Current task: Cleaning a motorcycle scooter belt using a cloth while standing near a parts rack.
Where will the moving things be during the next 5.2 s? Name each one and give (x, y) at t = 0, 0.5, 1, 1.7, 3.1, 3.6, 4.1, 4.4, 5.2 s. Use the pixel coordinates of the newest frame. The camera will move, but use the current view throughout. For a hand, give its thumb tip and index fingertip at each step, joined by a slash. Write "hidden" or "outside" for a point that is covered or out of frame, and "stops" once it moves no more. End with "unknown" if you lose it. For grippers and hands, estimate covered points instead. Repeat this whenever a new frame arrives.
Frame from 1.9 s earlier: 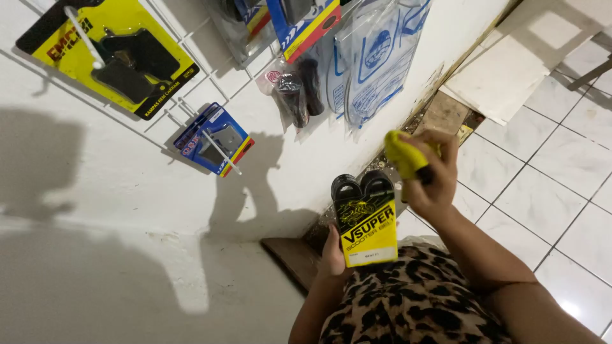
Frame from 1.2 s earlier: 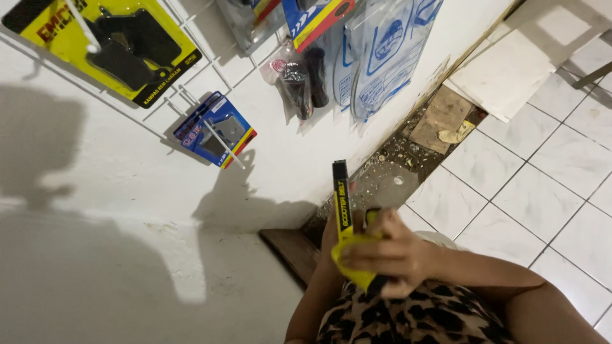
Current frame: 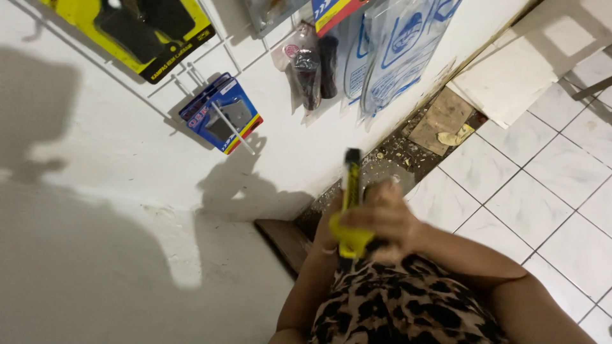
black scooter belt in yellow sleeve: (351, 203) (333, 206) (323, 197) (308, 175) (343, 196) (346, 203) (346, 182) (352, 201) (352, 204)
yellow cloth with black trim: (352, 236) (342, 260) (328, 229) (344, 164) (361, 174) (362, 184) (337, 219) (349, 193) (359, 177)
left hand: (345, 198)/(357, 194) (315, 189)/(336, 201) (309, 190)/(328, 185) (301, 188)/(282, 164) (336, 220)/(333, 192) (336, 219)/(334, 184) (319, 210)/(326, 188) (330, 216)/(347, 190) (337, 213)/(348, 186)
right hand: (370, 259)/(342, 225) (364, 279)/(329, 256) (339, 250)/(318, 223) (351, 176)/(335, 152) (363, 203)/(354, 161) (368, 219)/(358, 178) (347, 247)/(327, 219) (359, 228)/(340, 185) (360, 208)/(351, 163)

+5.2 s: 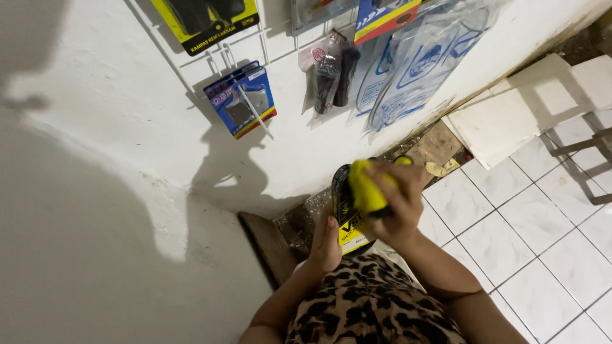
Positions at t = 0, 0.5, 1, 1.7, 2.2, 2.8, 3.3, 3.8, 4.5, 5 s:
black scooter belt in yellow sleeve: (352, 212) (347, 193) (349, 195) (339, 200) (326, 193) (319, 186) (316, 181) (316, 180) (329, 185) (329, 188)
yellow cloth with black trim: (369, 187) (339, 211) (347, 215) (370, 201) (363, 208) (338, 242) (346, 223) (342, 233) (372, 198) (359, 212)
left hand: (337, 218)/(351, 194) (326, 208)/(338, 189) (317, 206)/(324, 190) (306, 212)/(321, 195) (301, 207)/(317, 183) (288, 205)/(295, 183) (328, 206)/(296, 186) (314, 208)/(297, 196) (318, 206)/(316, 180) (302, 205)/(313, 179)
right hand: (365, 217)/(364, 173) (339, 238)/(329, 214) (348, 240)/(342, 212) (372, 222)/(374, 190) (365, 228)/(361, 197) (350, 267)/(326, 242) (358, 251)/(346, 224) (349, 257)/(329, 231) (368, 218)/(368, 187) (365, 236)/(360, 201)

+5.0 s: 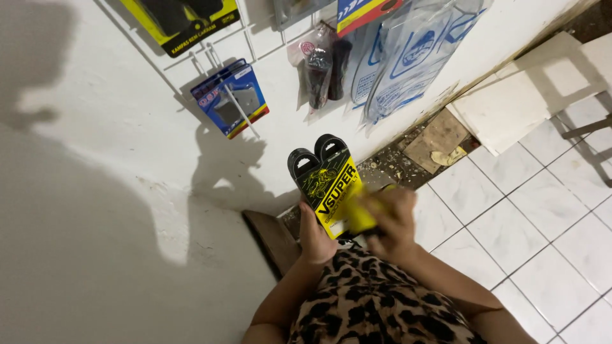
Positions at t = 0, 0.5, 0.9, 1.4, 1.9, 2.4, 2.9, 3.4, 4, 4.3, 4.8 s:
black scooter belt in yellow sleeve: (329, 187) (341, 191) (347, 192) (349, 197) (355, 186) (354, 211) (355, 211) (354, 219) (350, 225) (350, 225) (357, 237)
yellow cloth with black trim: (360, 211) (347, 222) (353, 208) (341, 223) (352, 208) (377, 180) (383, 177) (391, 200) (377, 212) (379, 231) (397, 212)
left hand: (302, 205)/(312, 178) (304, 210)/(322, 204) (326, 214)/(342, 188) (328, 218)/(336, 199) (323, 212)/(341, 195) (339, 225)/(336, 205) (344, 231)/(337, 199) (335, 215)/(345, 195) (338, 205)/(352, 206) (340, 210)/(349, 199) (342, 214)/(357, 212)
right hand: (366, 236)/(360, 200) (347, 254)/(334, 221) (349, 241)/(344, 204) (347, 250)/(326, 222) (353, 241)/(338, 205) (372, 207)/(367, 170) (381, 192)/(380, 163) (390, 217)/(383, 188) (371, 233)/(361, 213) (373, 232)/(366, 227) (400, 215)/(383, 205)

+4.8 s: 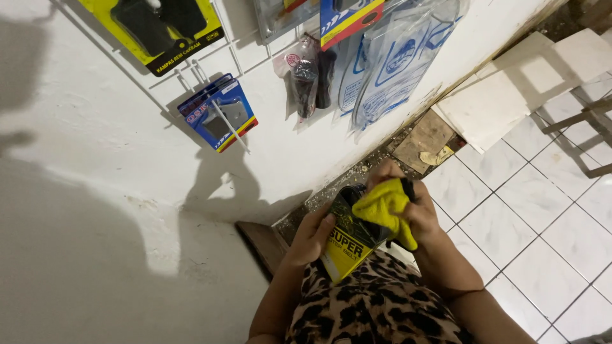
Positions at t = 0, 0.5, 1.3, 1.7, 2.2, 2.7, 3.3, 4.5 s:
black scooter belt in yellow sleeve: (350, 237) (353, 233) (338, 210) (345, 215) (345, 213) (336, 205) (330, 204) (328, 205)
yellow cloth with black trim: (386, 210) (390, 213) (342, 245) (368, 191) (359, 213) (343, 251) (337, 255) (332, 246)
left hand: (334, 215)/(349, 213) (341, 212)/(351, 202) (320, 190)/(349, 198) (339, 194)/(344, 193) (336, 193)/(354, 201) (326, 186)/(339, 206) (315, 185)/(335, 200) (300, 198)/(335, 194)
right hand: (390, 213)/(373, 204) (387, 247)/(380, 207) (360, 279)/(325, 243) (366, 216)/(360, 179) (367, 248)/(350, 215) (364, 271)/(330, 241) (358, 273)/(326, 247) (341, 265)/(323, 240)

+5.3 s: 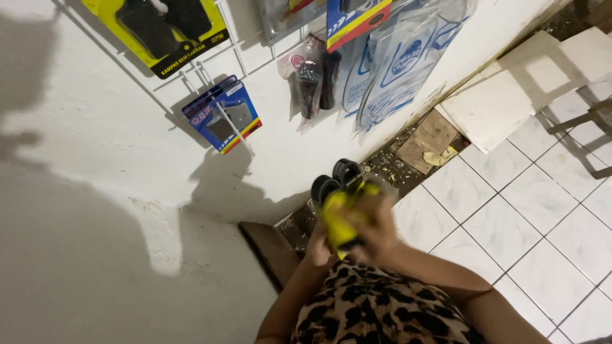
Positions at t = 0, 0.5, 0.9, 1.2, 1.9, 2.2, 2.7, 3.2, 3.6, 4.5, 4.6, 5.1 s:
black scooter belt in yellow sleeve: (340, 195) (338, 201) (337, 213) (335, 193) (333, 208) (329, 209) (328, 208) (326, 204) (313, 199) (329, 214) (321, 207) (326, 204)
yellow cloth with black trim: (342, 218) (336, 220) (339, 205) (327, 218) (362, 182) (355, 189) (345, 205) (348, 224) (338, 222) (350, 196) (339, 223) (338, 209)
left hand: (326, 210)/(341, 211) (332, 227)/(340, 238) (327, 230)/(328, 210) (312, 215)/(327, 206) (299, 213)/(321, 205) (299, 217)/(321, 211) (304, 221)/(320, 211) (291, 211)/(313, 199) (286, 205)/(311, 194) (300, 215)/(326, 205) (290, 211)/(316, 200) (294, 211)/(318, 200)
right hand: (346, 254)/(336, 213) (343, 249)/(330, 216) (345, 229)/(331, 200) (328, 248)/(314, 212) (352, 207)/(354, 166) (348, 198)/(348, 173) (341, 223)/(335, 214) (338, 244)/(333, 236) (341, 234)/(334, 226) (350, 207)/(343, 196) (338, 242)/(330, 231) (341, 229)/(327, 217)

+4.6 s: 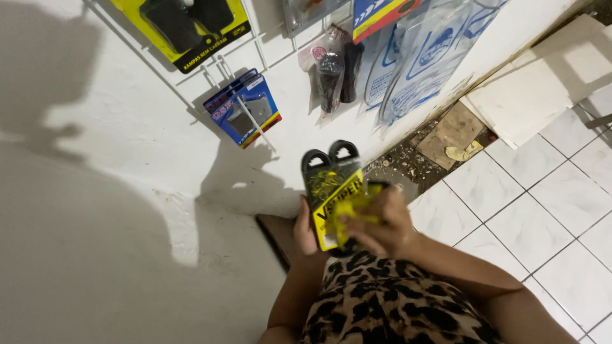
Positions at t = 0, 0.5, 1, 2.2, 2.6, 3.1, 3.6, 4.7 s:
black scooter belt in yellow sleeve: (335, 196) (340, 193) (347, 201) (341, 192) (352, 189) (348, 189) (351, 190) (342, 193)
yellow cloth with black trim: (352, 212) (351, 199) (355, 189) (341, 233) (347, 205) (341, 221) (341, 217) (345, 237)
left hand: (303, 200)/(329, 189) (307, 200)/(331, 190) (320, 206)/(344, 194) (308, 194)/(346, 196) (322, 199)/(342, 199) (316, 194)/(347, 194) (321, 200)/(341, 205) (314, 200)/(345, 194)
right hand: (350, 232)/(343, 221) (354, 218)/(340, 206) (353, 197)/(346, 186) (333, 254)/(328, 247) (337, 218)/(336, 214) (338, 237)/(334, 232) (332, 227)/(342, 233) (331, 248)/(330, 249)

